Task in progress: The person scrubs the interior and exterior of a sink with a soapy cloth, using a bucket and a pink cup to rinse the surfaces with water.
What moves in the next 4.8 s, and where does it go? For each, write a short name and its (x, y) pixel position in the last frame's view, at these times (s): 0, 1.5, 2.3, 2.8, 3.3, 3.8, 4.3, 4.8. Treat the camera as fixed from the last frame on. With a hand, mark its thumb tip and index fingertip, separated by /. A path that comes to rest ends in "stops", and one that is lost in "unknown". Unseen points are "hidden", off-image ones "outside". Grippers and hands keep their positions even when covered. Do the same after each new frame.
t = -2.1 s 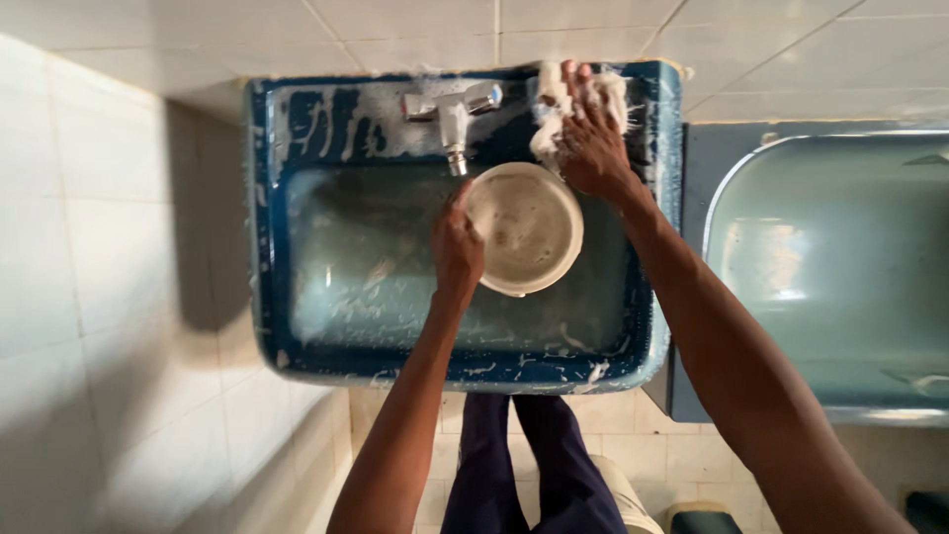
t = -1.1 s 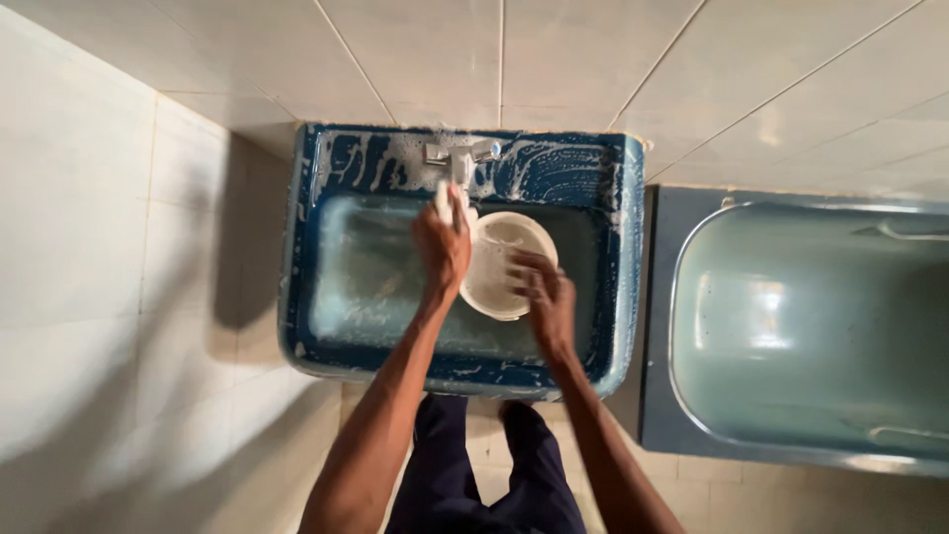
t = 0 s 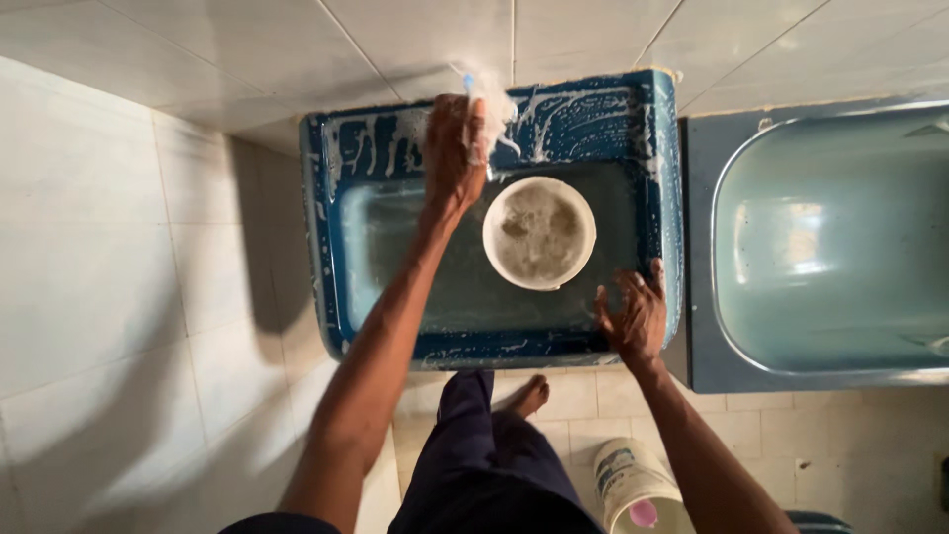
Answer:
white soapy cloth: (486, 116) (513, 117) (506, 122) (501, 149) (502, 143) (500, 166) (490, 140) (476, 128)
left hand: (482, 110)/(478, 121) (525, 92)/(509, 81) (514, 89)/(498, 82) (505, 176)/(501, 134) (509, 157)/(498, 117) (504, 185)/(501, 152) (487, 127)/(475, 102) (461, 101)/(445, 94)
right hand: (606, 287)/(615, 276) (608, 290)/(613, 286) (609, 291)/(619, 285) (613, 291)/(623, 286) (612, 293)/(625, 279) (591, 286)/(620, 239) (527, 242)/(576, 187) (521, 239)/(564, 181)

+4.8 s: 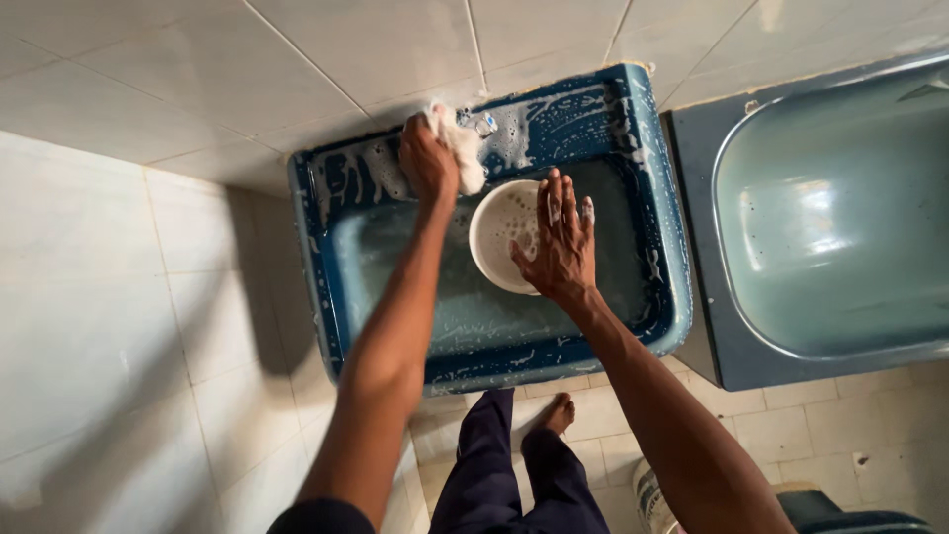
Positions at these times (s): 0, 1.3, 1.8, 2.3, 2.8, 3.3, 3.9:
white soapy cloth: (457, 145) (439, 136) (453, 146) (461, 144) (414, 202) (448, 172) (406, 183)
small white plastic bucket: (523, 237) (523, 237) (523, 237) (523, 237) (523, 237) (539, 238) (557, 242)
left hand: (438, 120)/(422, 116) (443, 112)/(426, 127) (462, 154)/(439, 126) (477, 161)/(456, 121) (418, 209)/(388, 202) (461, 190)/(451, 177) (426, 194)/(413, 171)
right hand: (513, 247)/(548, 183) (515, 242)/(540, 177) (515, 242)/(539, 177) (513, 248)/(537, 180) (513, 243)/(535, 176) (568, 251)/(574, 191) (599, 246)/(597, 200)

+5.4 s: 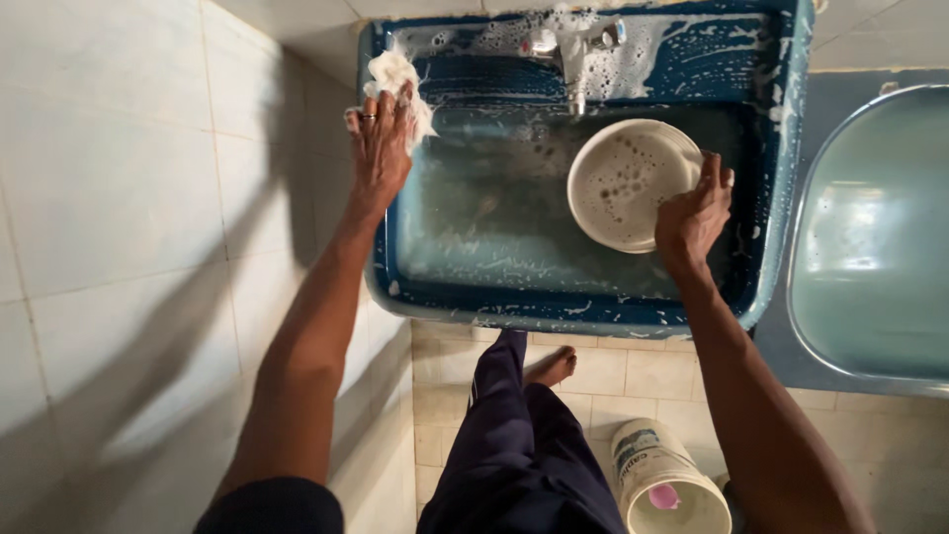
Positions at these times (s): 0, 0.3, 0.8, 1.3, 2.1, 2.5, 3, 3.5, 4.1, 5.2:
white soapy cloth: (394, 92) (391, 99) (407, 222) (623, 164) (579, 165) (429, 187) (413, 225) (403, 136) (414, 146) (418, 153)
left hand: (408, 126)/(406, 82) (404, 122)/(403, 81) (420, 255)/(417, 216) (529, 174)/(538, 168) (392, 143)/(344, 111) (392, 134)/(336, 98) (384, 130)/(335, 96) (393, 121)/(335, 96) (394, 120)/(337, 93) (395, 121)/(338, 88)
right hand: (687, 193)/(706, 151) (694, 190)/(710, 155) (645, 202)/(700, 167) (632, 177)/(646, 154) (609, 162)/(600, 146) (441, 199)/(438, 196) (411, 205)/(428, 190) (388, 162)/(415, 132) (405, 168)/(421, 141) (402, 165)/(423, 145)

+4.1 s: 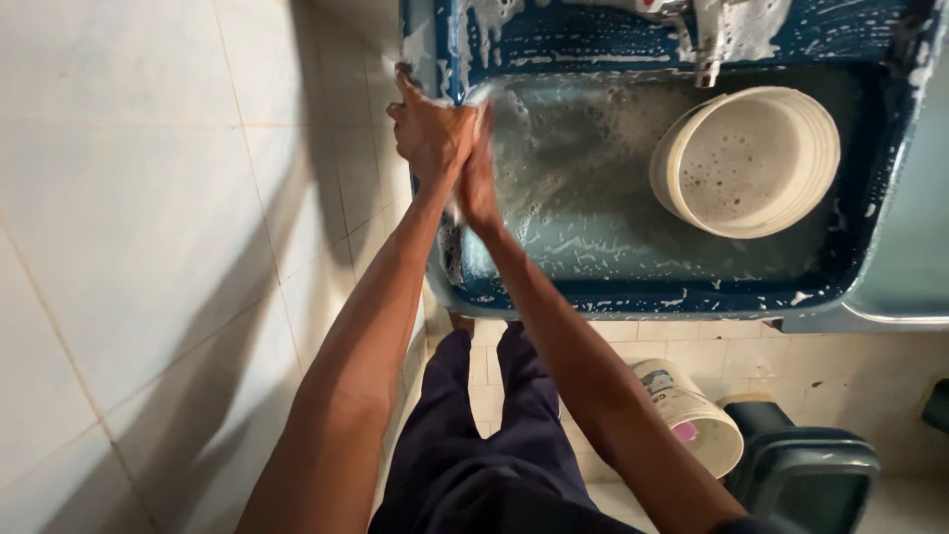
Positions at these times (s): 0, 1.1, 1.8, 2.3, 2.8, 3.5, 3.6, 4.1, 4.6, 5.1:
white soapy cloth: (477, 126) (487, 137) (486, 177) (477, 143) (513, 168) (484, 249) (495, 271) (500, 237) (591, 244) (722, 284)
left hand: (469, 101)/(394, 69) (473, 104)/(397, 62) (480, 89)/(395, 61) (476, 92)/(391, 58) (474, 94)/(394, 50) (474, 99)/(398, 54) (476, 100)/(397, 54) (476, 103)/(397, 60) (474, 96)/(397, 50) (471, 126)/(401, 100)
right hand: (471, 155)/(482, 119) (473, 154)/(489, 124) (471, 185)/(480, 153) (465, 168)/(475, 128) (482, 172)/(494, 128) (467, 256)/(484, 226) (484, 280)/(491, 278) (477, 262)/(468, 248) (564, 259)/(574, 250) (697, 282)/(700, 280)

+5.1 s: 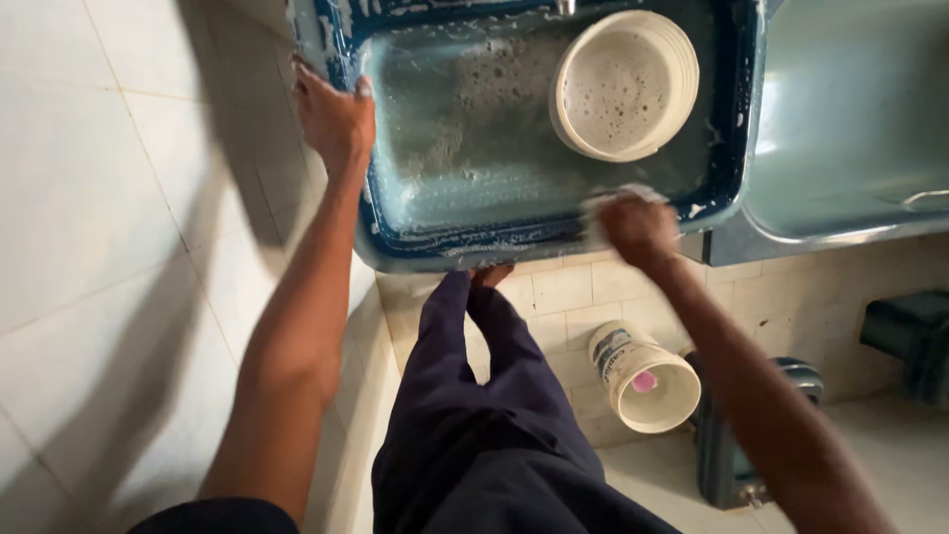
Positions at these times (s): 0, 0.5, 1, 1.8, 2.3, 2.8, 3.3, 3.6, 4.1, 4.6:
white soapy cloth: (623, 209) (493, 227) (697, 200) (696, 211) (661, 220) (651, 220) (559, 209) (696, 141) (680, 103) (675, 121)
small white plastic bucket: (624, 86) (624, 86) (624, 86) (624, 86) (613, 90) (484, 110) stops
left hand: (362, 82)/(287, 61) (423, 230)/(382, 199) (545, 218)/(527, 208) (555, 215)/(548, 216) (579, 130)/(577, 140) (455, 146)/(458, 156) (566, 220)/(543, 224) (569, 212)/(553, 221) stops
right hand: (600, 211)/(604, 209) (475, 227)/(483, 216) (679, 200)/(686, 199) (673, 211)/(679, 204) (648, 216)/(657, 200) (638, 221)/(645, 199) (560, 219)/(555, 213) (701, 176)/(688, 150) (661, 141)/(661, 92) (648, 171)/(649, 112)

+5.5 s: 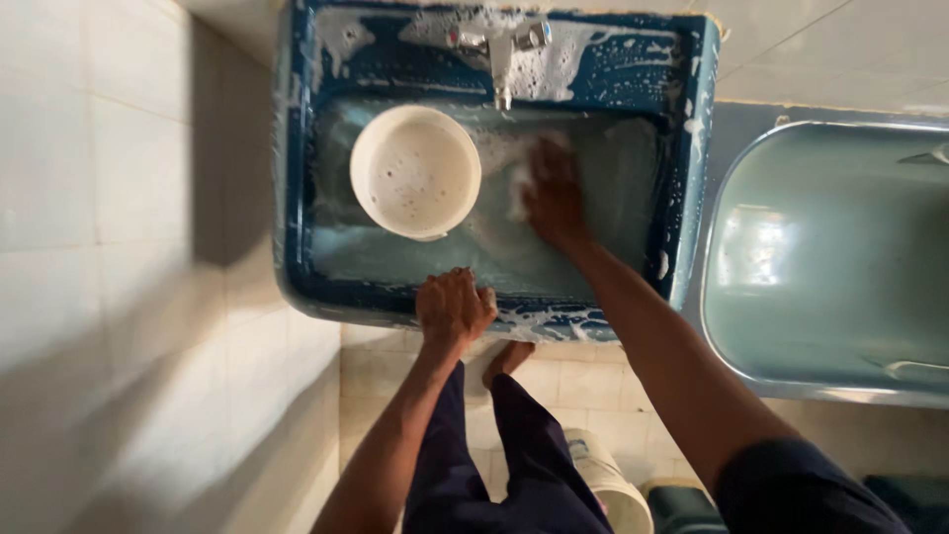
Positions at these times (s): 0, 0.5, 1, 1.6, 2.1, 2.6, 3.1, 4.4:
white soapy cloth: (537, 175) (536, 179) (575, 182) (580, 232) (612, 197) (582, 220) (559, 240) (577, 257)
right hand: (521, 188)/(532, 147) (519, 186)/(529, 148) (553, 200)/(555, 164) (562, 253)/(567, 213) (584, 221)/(599, 174) (559, 241)/(574, 202) (542, 257)/(564, 213) (554, 255)/(573, 225)

